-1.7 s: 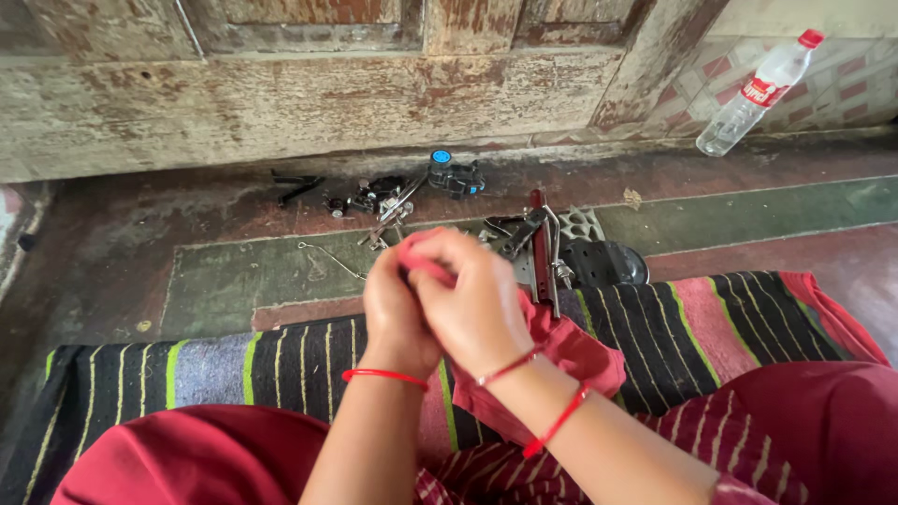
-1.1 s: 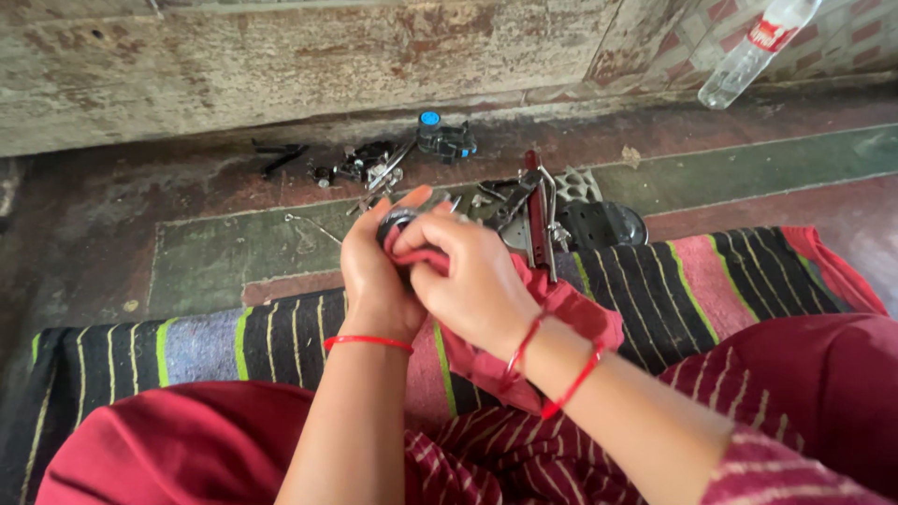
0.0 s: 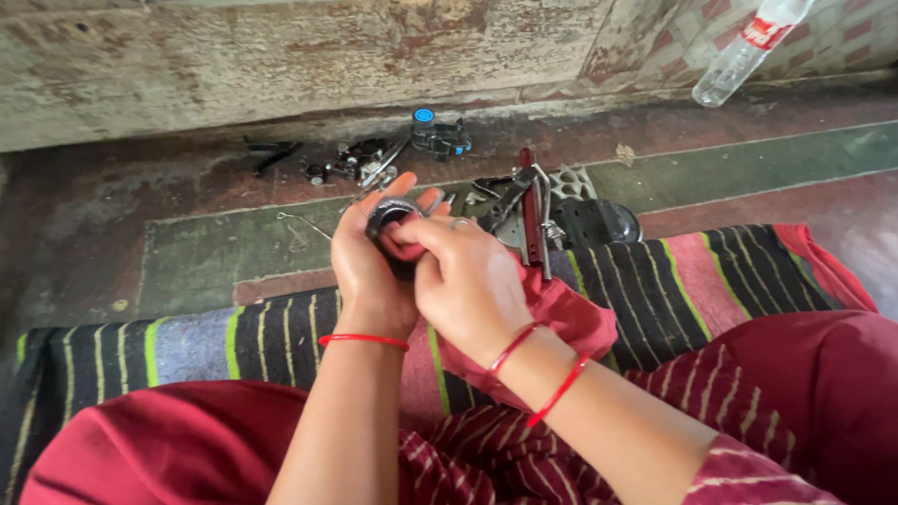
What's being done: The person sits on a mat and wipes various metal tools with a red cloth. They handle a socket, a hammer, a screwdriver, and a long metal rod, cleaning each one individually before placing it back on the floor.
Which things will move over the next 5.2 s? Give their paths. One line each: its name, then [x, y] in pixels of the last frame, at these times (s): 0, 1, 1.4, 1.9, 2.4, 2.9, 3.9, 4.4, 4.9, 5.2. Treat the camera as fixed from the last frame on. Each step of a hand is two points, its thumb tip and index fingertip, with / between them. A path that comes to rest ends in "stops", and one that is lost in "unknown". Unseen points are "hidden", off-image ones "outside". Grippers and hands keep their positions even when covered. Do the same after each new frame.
red cloth: [561, 316] [560, 311] [567, 310] [555, 309] [559, 315] [482, 342] [486, 343] [477, 287] [558, 318] [477, 315]
round dark metal disc with hub: [394, 227] [391, 221] [393, 223] [395, 219] [397, 216] [408, 210] [433, 195] [412, 192] [420, 176] [442, 183]
left hand: [372, 194]/[410, 173] [365, 202]/[409, 180] [368, 198]/[410, 177] [374, 196]/[417, 183] [373, 191]/[404, 185] [428, 212]/[431, 198] [446, 209]/[443, 188] [418, 197]/[408, 172] [401, 186]/[426, 168] [405, 185]/[430, 170]
right hand: [428, 253]/[399, 237] [424, 259]/[385, 230] [435, 259]/[394, 238] [387, 243]/[370, 209] [417, 236]/[420, 207] [435, 210]/[412, 189] [467, 197]/[451, 161] [474, 198]/[454, 181] [455, 246]/[428, 205] [497, 192]/[492, 173]

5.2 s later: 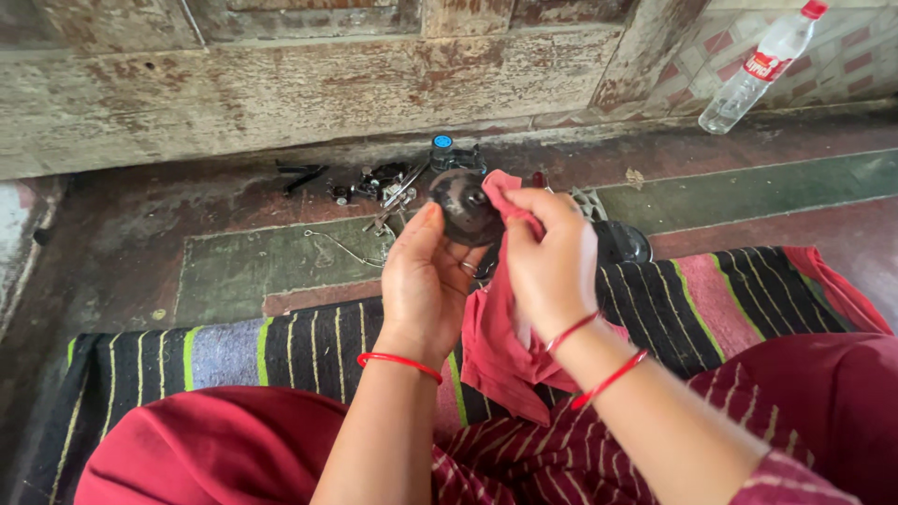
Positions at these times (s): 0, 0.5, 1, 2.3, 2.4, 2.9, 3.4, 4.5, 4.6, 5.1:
red cloth: [498, 330] [501, 334] [499, 329] [498, 351] [496, 359] [499, 348] [505, 345] [555, 317] stops
round dark metal disc with hub: [466, 206] [474, 233] [483, 215] [469, 209] [468, 210] [474, 253] [456, 238] [431, 248] stops
left hand: [432, 209]/[455, 195] [439, 204]/[468, 216] [470, 218]/[486, 201] [457, 221]/[468, 192] [454, 219]/[463, 194] [459, 236]/[473, 229] [448, 234]/[445, 214] [503, 272]/[494, 238] [508, 272]/[496, 237] [492, 263]/[483, 261]
right hand: [517, 215]/[512, 197] [508, 221]/[472, 201] [497, 229]/[492, 215] [484, 245]/[486, 246] [474, 247]/[477, 242] [492, 238]/[484, 226] [491, 276]/[481, 263] [580, 252]/[562, 242] [579, 255]/[561, 244] [576, 260]/[558, 250]

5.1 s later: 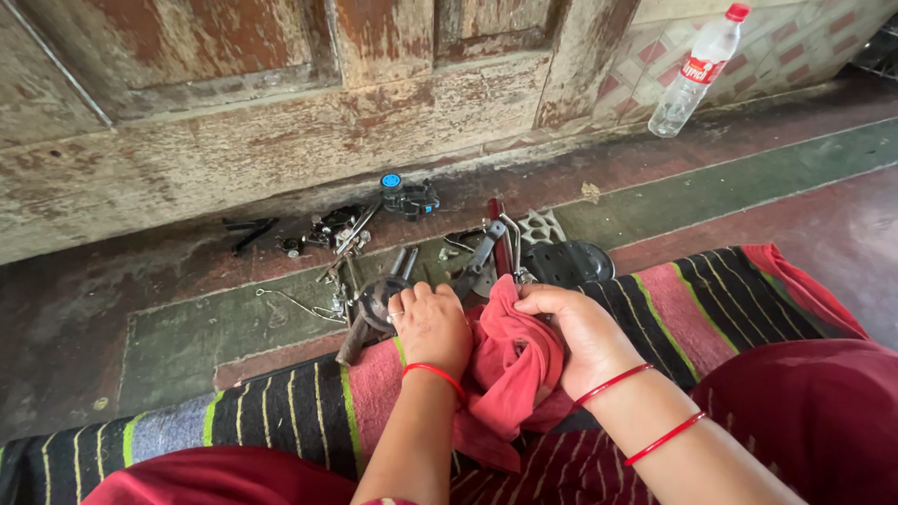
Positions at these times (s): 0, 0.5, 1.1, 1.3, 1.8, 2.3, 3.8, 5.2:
red cloth: [509, 365] [504, 369] [483, 382] [471, 392] [459, 420] [535, 384] [482, 360] [459, 390]
long black metal lever: [481, 255] [475, 225] [441, 184] [441, 192] [428, 225] [425, 239] [451, 259] [439, 268]
left hand: [451, 307]/[442, 305] [454, 251]/[446, 257] [462, 283]/[457, 246] [459, 297]/[452, 237] [378, 273]/[402, 265] [329, 263]/[417, 257] [432, 289]/[452, 250] [385, 258]/[437, 251]
right hand: [524, 304]/[507, 294] [529, 297]/[507, 287] [458, 241]/[439, 216] [452, 266]/[426, 252] [432, 304]/[403, 276] [423, 359]/[384, 321] [495, 227]/[464, 186] [478, 274]/[437, 228]

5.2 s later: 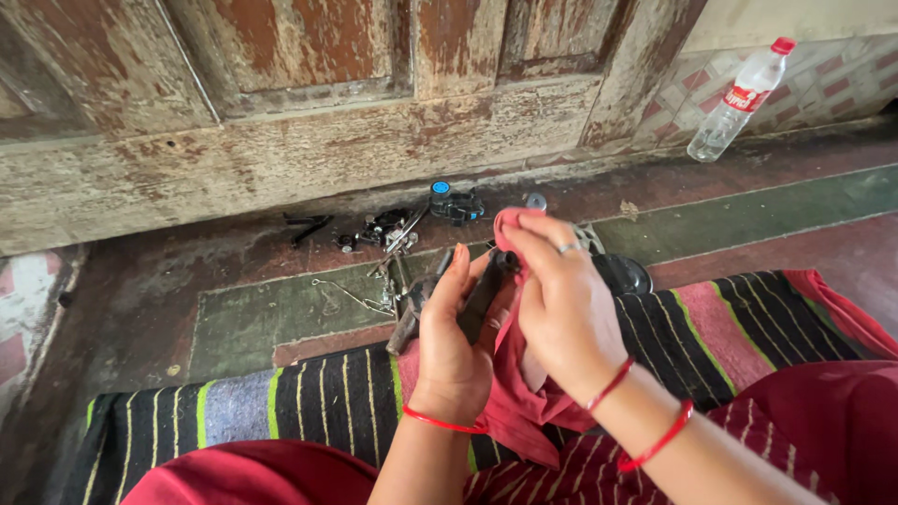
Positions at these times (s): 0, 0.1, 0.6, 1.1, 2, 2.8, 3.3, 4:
red cloth: [519, 379] [532, 373] [502, 380] [508, 355] [596, 369] [593, 371] [501, 360] [592, 360]
long black metal lever: [498, 268] [501, 263] [488, 256] [491, 254] [491, 237] [459, 258] [472, 252] [482, 245]
left hand: [456, 253]/[499, 251] [457, 253]/[508, 250] [423, 251]/[492, 246] [459, 273]/[490, 240] [423, 259]/[473, 261] [434, 258]/[457, 258] [463, 282]/[458, 253] [442, 264]/[464, 258]
right hand: [542, 273]/[507, 229] [550, 255]/[522, 208] [513, 288]/[509, 236] [507, 306]/[489, 266] [488, 310]/[460, 277] [480, 343]/[457, 318] [521, 294]/[497, 267] [478, 343]/[458, 306]

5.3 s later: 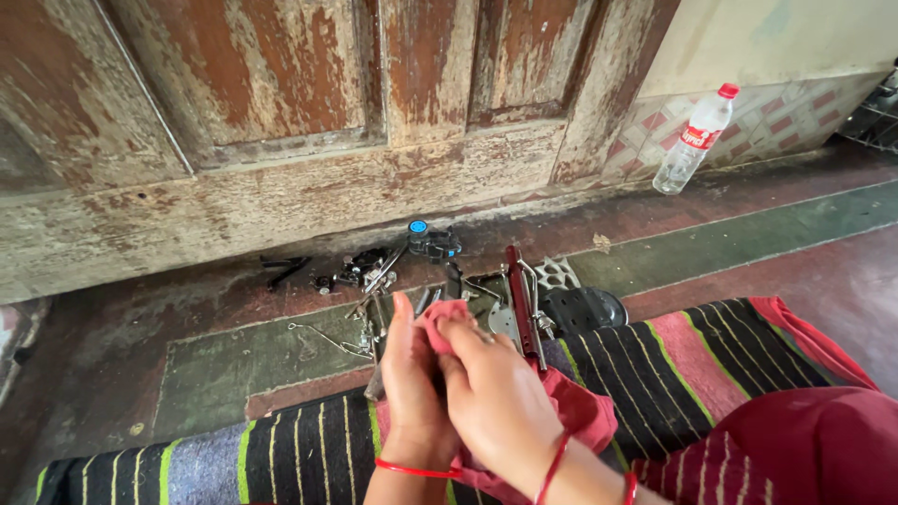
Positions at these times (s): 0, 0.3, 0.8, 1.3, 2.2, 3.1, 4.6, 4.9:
red cloth: [572, 410] [571, 410] [562, 404] [514, 387] [578, 401] [495, 431] [581, 413] [582, 415]
long black metal lever: [453, 288] [458, 298] [446, 332] [454, 334] [444, 323] [447, 354] [446, 359] [445, 324]
left hand: [393, 298]/[455, 308] [401, 297]/[448, 315] [392, 303]/[449, 317] [431, 316]/[448, 315] [423, 310]/[442, 331] [428, 314]/[458, 306] [415, 308]/[449, 320] [407, 308]/[442, 322]
right hand: [450, 357]/[443, 327] [451, 368]/[439, 341] [451, 417]/[434, 397] [496, 253]/[480, 207] [459, 407]/[447, 395] [481, 339]/[462, 304] [474, 350]/[452, 319] [464, 382]/[437, 354]

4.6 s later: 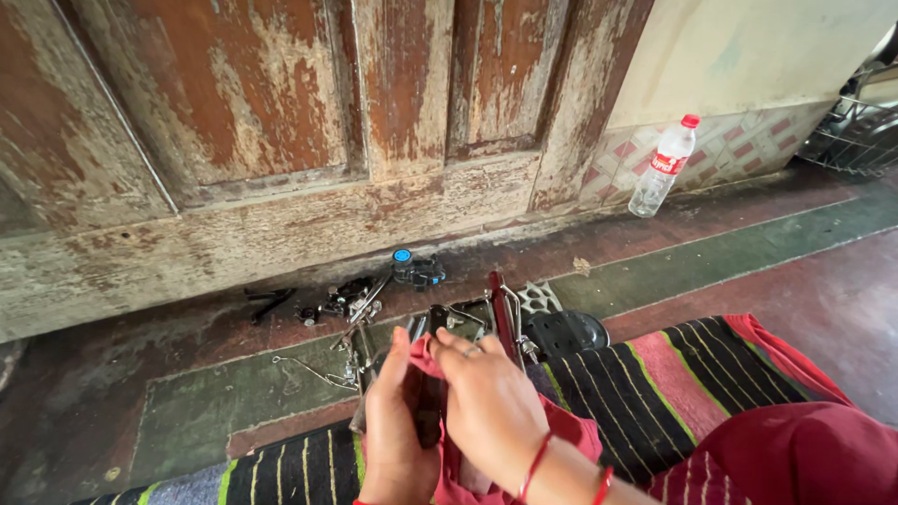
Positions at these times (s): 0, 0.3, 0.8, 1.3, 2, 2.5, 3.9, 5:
red cloth: [561, 435] [562, 436] [562, 436] [551, 427] [551, 426] [477, 436] [548, 436] [469, 455]
long black metal lever: [429, 386] [429, 351] [433, 392] [422, 352] [430, 334] [437, 371] [416, 340] [420, 386]
left hand: [398, 337]/[432, 348] [391, 337]/[426, 349] [386, 339]/[438, 341] [374, 338]/[423, 351] [379, 339]/[419, 346] [430, 345]/[442, 336] [398, 357]/[408, 333] [411, 341]/[425, 347]
right hand: [457, 376]/[435, 346] [447, 409]/[421, 381] [458, 366]/[438, 353] [440, 428]/[420, 411] [432, 413]/[411, 391] [448, 305]/[438, 296] [437, 432]/[419, 408] [457, 368]/[446, 340]

